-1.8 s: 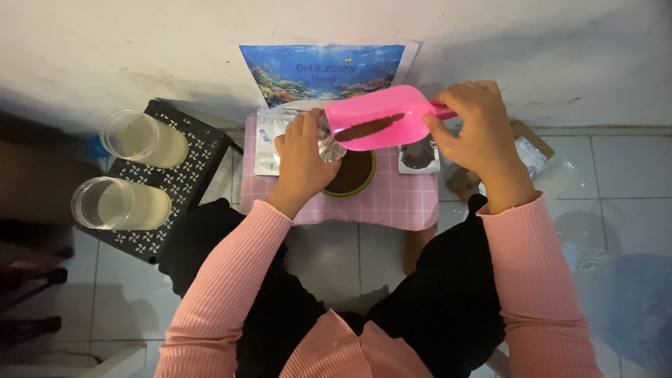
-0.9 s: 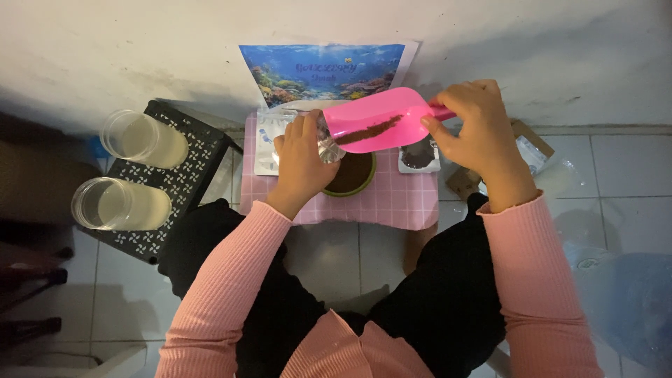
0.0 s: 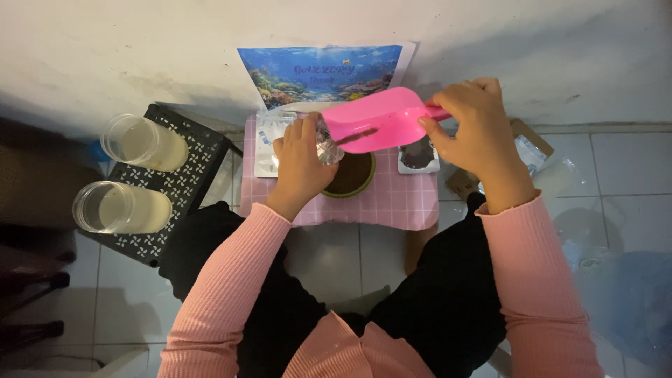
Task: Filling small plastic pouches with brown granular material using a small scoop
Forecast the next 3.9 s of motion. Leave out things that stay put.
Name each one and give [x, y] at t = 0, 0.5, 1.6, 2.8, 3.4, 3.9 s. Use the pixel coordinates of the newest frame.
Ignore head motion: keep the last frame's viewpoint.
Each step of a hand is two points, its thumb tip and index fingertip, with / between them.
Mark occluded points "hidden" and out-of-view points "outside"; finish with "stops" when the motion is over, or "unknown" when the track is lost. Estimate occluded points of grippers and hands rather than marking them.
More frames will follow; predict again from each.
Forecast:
pink plastic scoop: [380, 120] [380, 122] [374, 135] [372, 153] [372, 152] [375, 143]
clear and silver zip pouch: [327, 147] [326, 148] [300, 147] [285, 154] stops
left hand: [334, 163]/[318, 116] [335, 162]/[319, 117] [307, 167]/[287, 129] [296, 172]/[272, 131] stops
right hand: [423, 121]/[431, 113] [422, 123]/[430, 114] [408, 134]/[416, 133] [408, 159]/[412, 155] [407, 159]/[411, 154] [412, 146]/[414, 141]

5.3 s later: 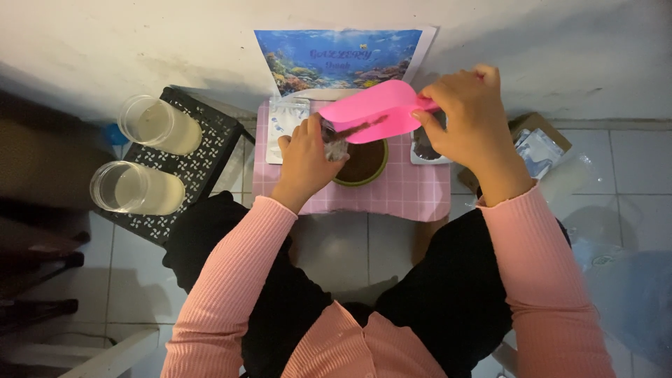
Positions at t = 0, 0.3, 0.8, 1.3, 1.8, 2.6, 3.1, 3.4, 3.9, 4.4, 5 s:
pink plastic scoop: [378, 112] [378, 114] [387, 118] [356, 147] [372, 144] stops
clear and silver zip pouch: [333, 142] [333, 143] [321, 137] [302, 126] [318, 104] [378, 36] [384, 46] [374, 39] [374, 38] [374, 48] [367, 52]
left hand: [344, 157]/[321, 122] [345, 157]/[322, 117] [342, 157]/[308, 118] [335, 130]/[288, 102] [355, 112]/[292, 77] [349, 101]/[347, 96] [361, 105]/[357, 92] [335, 97]/[341, 77] [334, 95]/[336, 74] [343, 93]/[346, 90] [355, 96]/[347, 85]
right hand: [415, 111]/[421, 104] [418, 111]/[422, 104] [416, 115]/[423, 112] [365, 139]/[358, 120] [344, 144]/[348, 141] [380, 102]/[391, 99] [382, 102]/[388, 94] [388, 99]/[389, 79] [381, 88]/[387, 77] [375, 93]/[390, 68] [385, 90]/[378, 88]

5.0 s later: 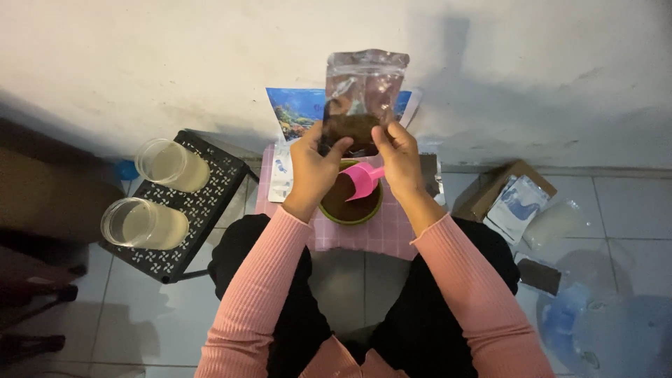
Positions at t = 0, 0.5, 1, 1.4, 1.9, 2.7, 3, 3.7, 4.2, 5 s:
clear and silver zip pouch: [362, 103] [370, 103] [362, 99] [358, 104] [362, 121] [352, 156] [335, 172] [320, 169] [316, 164] [311, 176]
left hand: [352, 139]/[345, 131] [331, 135]/[343, 121] [325, 134]/[336, 124] [324, 133]/[336, 128] [325, 136]/[340, 138] [315, 163]/[331, 168] [344, 182]/[311, 150] [339, 179]/[306, 145] [330, 175]/[307, 148] [316, 191]/[300, 157]
right hand: [380, 134]/[373, 132] [375, 142]/[394, 111] [376, 145]/[393, 113] [380, 144]/[374, 135] [374, 154]/[398, 124] [367, 178]/[371, 178] [358, 192]/[363, 192] [340, 205]/[348, 201] [347, 213]/[349, 208] [395, 194]/[395, 186]

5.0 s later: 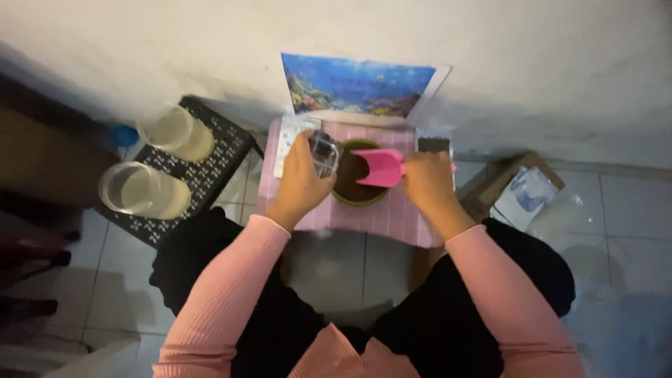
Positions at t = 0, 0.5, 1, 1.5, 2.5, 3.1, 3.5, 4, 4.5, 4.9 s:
pink plastic scoop: [383, 168] [392, 171] [395, 166] [392, 170] [396, 137] [405, 134] [409, 135] [409, 136] [413, 139] [422, 138]
clear and silver zip pouch: [323, 154] [321, 148] [320, 150] [320, 153] [337, 153] [344, 152] [345, 154] [346, 155] [350, 156] [354, 158]
left hand: [328, 171]/[313, 133] [326, 166]/[311, 125] [323, 169]/[310, 128] [323, 168]/[310, 130] [346, 171]/[333, 132] [354, 169]/[339, 130] [355, 170]/[340, 132] [354, 171]/[341, 135] [362, 170]/[347, 135] [363, 169]/[350, 136]
right hand: [406, 180]/[407, 171] [422, 190]/[423, 180] [418, 193]/[423, 186] [419, 191]/[421, 184] [443, 142]/[440, 134] [454, 139]/[449, 132] [457, 141]/[450, 135] [460, 140]/[447, 135] [469, 144]/[451, 138] [474, 144]/[455, 140]

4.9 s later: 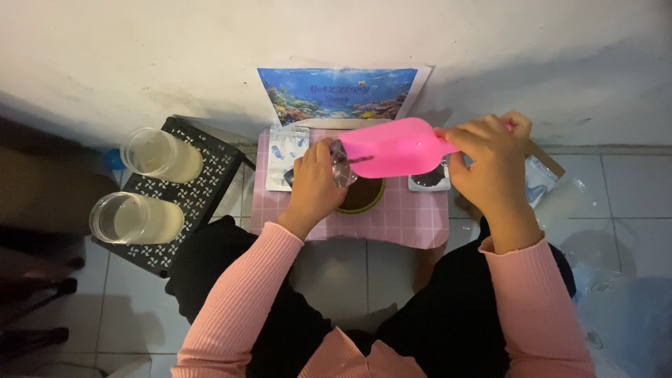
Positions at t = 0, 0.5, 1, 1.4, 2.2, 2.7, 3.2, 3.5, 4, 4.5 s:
pink plastic scoop: [396, 148] [406, 132] [389, 150] [379, 162] [391, 164] [386, 170] [398, 148] [393, 138] stops
clear and silver zip pouch: [340, 165] [335, 157] [311, 155] [306, 162] [308, 164] [313, 164] [315, 165] [320, 165] [329, 158] [333, 160]
left hand: [350, 175]/[333, 143] [347, 174]/[325, 140] [332, 167]/[300, 138] [319, 176]/[291, 142] [320, 178]/[295, 142] [326, 179]/[299, 142] [324, 181]/[302, 145] [328, 182]/[308, 146] [341, 176]/[323, 135] [343, 178]/[326, 136]
right hand: [458, 144]/[437, 142] [463, 134]/[452, 127] [434, 151]/[418, 141] [419, 167]/[407, 158] [425, 181]/[422, 170] [421, 182]/[417, 171] [435, 165]/[438, 153] [443, 138]/[441, 133] [443, 135]/[435, 128] [446, 132]/[434, 127]

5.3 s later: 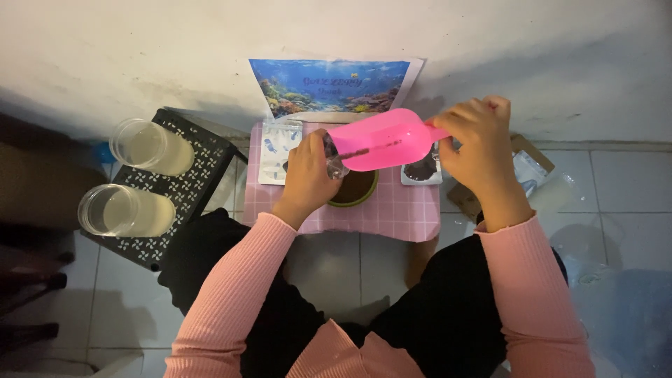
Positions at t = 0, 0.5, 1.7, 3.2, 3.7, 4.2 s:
pink plastic scoop: [384, 140] [388, 139] [377, 154] [379, 164] [380, 156] [383, 134]
clear and silver zip pouch: [333, 158] [336, 158] [294, 158] [304, 159] [304, 160] [313, 160]
left hand: [342, 170]/[326, 133] [341, 173]/[328, 134] [305, 172]/[281, 138] [315, 176]/[292, 138] [314, 176]/[292, 140] [323, 178]/[301, 140]
right hand: [446, 129]/[432, 129] [447, 130]/[433, 131] [418, 155]/[406, 147] [415, 174]/[412, 162] [417, 167]/[415, 153] [434, 135]/[429, 126]

